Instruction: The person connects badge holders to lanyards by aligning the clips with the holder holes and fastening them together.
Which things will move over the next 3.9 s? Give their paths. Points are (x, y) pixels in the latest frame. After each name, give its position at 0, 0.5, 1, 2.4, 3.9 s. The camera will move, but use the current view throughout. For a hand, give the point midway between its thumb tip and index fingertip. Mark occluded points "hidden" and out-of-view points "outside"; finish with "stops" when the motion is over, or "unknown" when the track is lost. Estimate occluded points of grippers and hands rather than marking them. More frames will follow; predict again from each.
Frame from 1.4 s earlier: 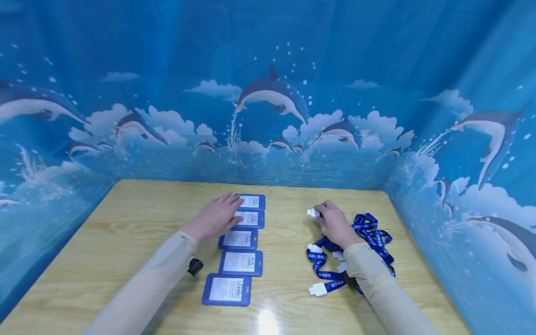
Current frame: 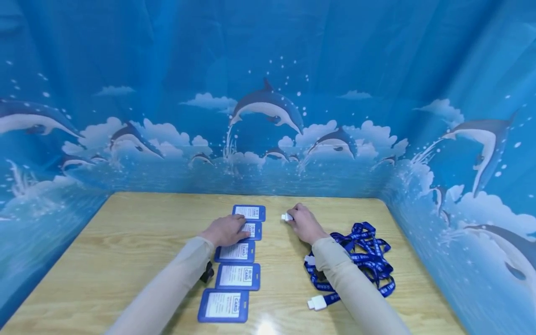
blue lanyard with white clip: (292, 218) (287, 220) (284, 220) (281, 217) (295, 227)
left hand: (248, 227) (252, 229) (255, 229) (262, 231) (266, 215)
right hand: (286, 218) (282, 220) (280, 221) (277, 218) (314, 234)

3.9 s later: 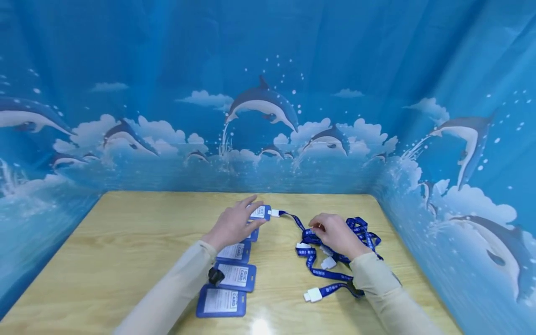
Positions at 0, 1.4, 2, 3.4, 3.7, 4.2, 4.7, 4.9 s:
blue lanyard with white clip: (308, 252) (319, 226) (306, 221) (283, 230) (282, 231) stops
left hand: (263, 212) (244, 240) (243, 245) (252, 244) (254, 244) (257, 244) (262, 246) (262, 243)
right hand: (309, 229) (306, 222) (295, 219) (275, 229) stops

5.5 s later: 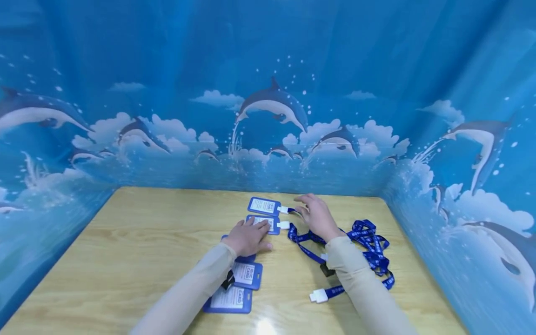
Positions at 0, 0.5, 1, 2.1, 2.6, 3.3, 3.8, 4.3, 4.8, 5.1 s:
blue badge holder: (239, 251) (239, 251) (239, 251) (248, 246) (250, 246) (254, 246) (259, 248) stops
blue lanyard with white clip: (335, 260) (335, 260) (339, 256) (322, 231) (305, 238) (297, 243) (292, 245) (290, 246) (286, 244) (282, 243)
left hand: (271, 235) (264, 219) (246, 238) (246, 256) (250, 257) (256, 258) (262, 259) (265, 257) stops
right hand: (293, 206) (321, 242) (328, 259) (311, 231) (294, 236) (286, 243) (282, 246) stops

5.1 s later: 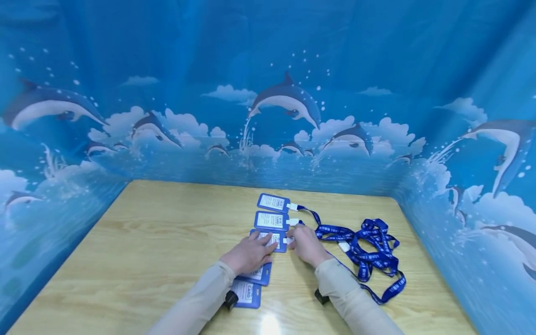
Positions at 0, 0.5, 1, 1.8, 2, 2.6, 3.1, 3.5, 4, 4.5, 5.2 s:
blue badge holder: (253, 273) (253, 273) (253, 273) (253, 273) (253, 273) (252, 269) (257, 267) (260, 267) (262, 265) (266, 264) (270, 262)
blue lanyard with white clip: (293, 241) (301, 243) (332, 249) stops
blue lanyard with white clip: (350, 252) (350, 252) (350, 252) (349, 246) (350, 245) (346, 238) (342, 240) (332, 247) (320, 254) (315, 258) (305, 263)
left hand: (275, 252) (277, 252) (277, 242) (268, 258) (266, 267) (261, 278) (265, 279) (269, 280) (272, 278) unknown
right hand: (287, 243) (290, 238) (331, 228) (341, 246) (343, 245) (339, 237) (332, 240) (321, 247) (311, 254) (306, 260) (295, 265)

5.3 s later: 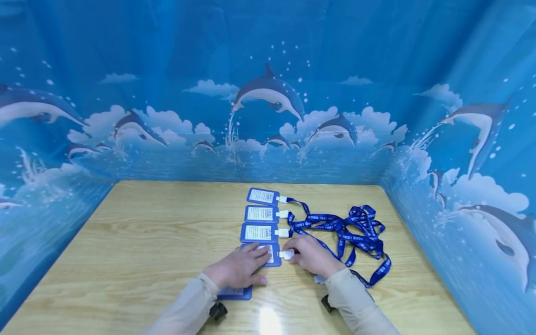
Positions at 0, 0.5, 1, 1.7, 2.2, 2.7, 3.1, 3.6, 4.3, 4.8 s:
blue badge holder: (231, 289) (231, 289) (231, 289) (231, 289) (231, 289) (231, 289) (232, 285) (232, 285) (248, 283) (254, 280)
blue lanyard with white clip: (295, 254) (294, 251) (291, 250) (293, 252) (310, 257) stops
blue lanyard with white clip: (323, 279) (323, 279) (323, 279) (323, 279) (323, 279) (339, 277) (340, 282) (336, 275) (319, 275) (311, 276)
left hand: (270, 269) (273, 269) (276, 267) (277, 265) (279, 258) (266, 259) (247, 283) (234, 297) (250, 298) (257, 297)
right hand: (285, 256) (285, 255) (282, 254) (280, 254) (310, 231) (323, 274) (320, 282) (315, 273) (299, 270) (291, 275)

